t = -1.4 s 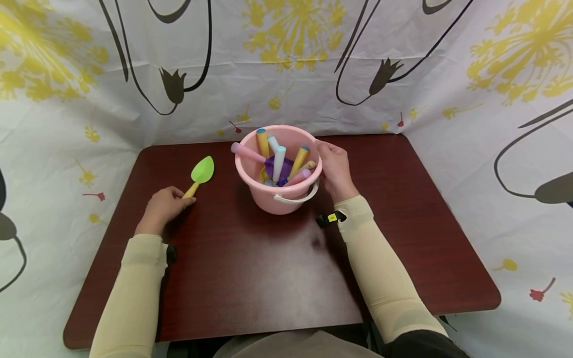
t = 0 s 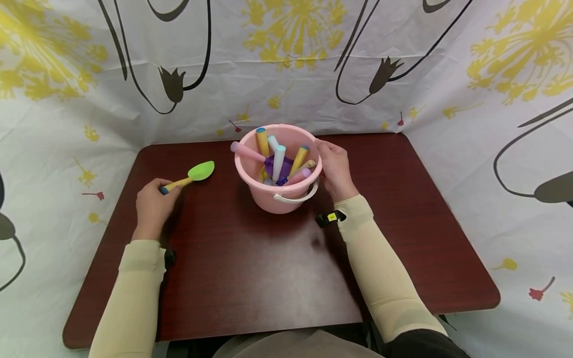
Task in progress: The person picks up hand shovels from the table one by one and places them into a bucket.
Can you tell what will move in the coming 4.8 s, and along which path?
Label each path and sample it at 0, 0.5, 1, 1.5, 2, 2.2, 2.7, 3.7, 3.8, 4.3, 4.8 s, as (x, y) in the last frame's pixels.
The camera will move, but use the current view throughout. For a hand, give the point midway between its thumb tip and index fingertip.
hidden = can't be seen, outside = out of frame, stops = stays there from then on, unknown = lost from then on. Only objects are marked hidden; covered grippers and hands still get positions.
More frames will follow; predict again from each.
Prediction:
green toy shovel with yellow handle: (188, 180) (185, 178) (183, 175) (181, 174) (180, 174) (180, 174) (180, 175) (185, 175) (186, 174) (198, 153) (221, 135)
left hand: (180, 185) (177, 180) (174, 175) (172, 171) (171, 165) (172, 163) (175, 160) (186, 144) (187, 142) (200, 114) (224, 88)

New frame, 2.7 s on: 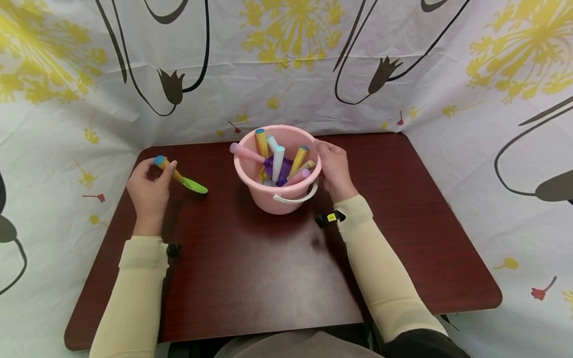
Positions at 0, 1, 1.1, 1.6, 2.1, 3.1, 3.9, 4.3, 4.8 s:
green toy shovel with yellow handle: (179, 177) (184, 176) (185, 175) (196, 154) (219, 137) (259, 150) (263, 161) stops
left hand: (175, 161) (185, 146) (186, 143) (198, 115) (221, 89) (278, 120) (282, 137) (283, 140) (282, 143)

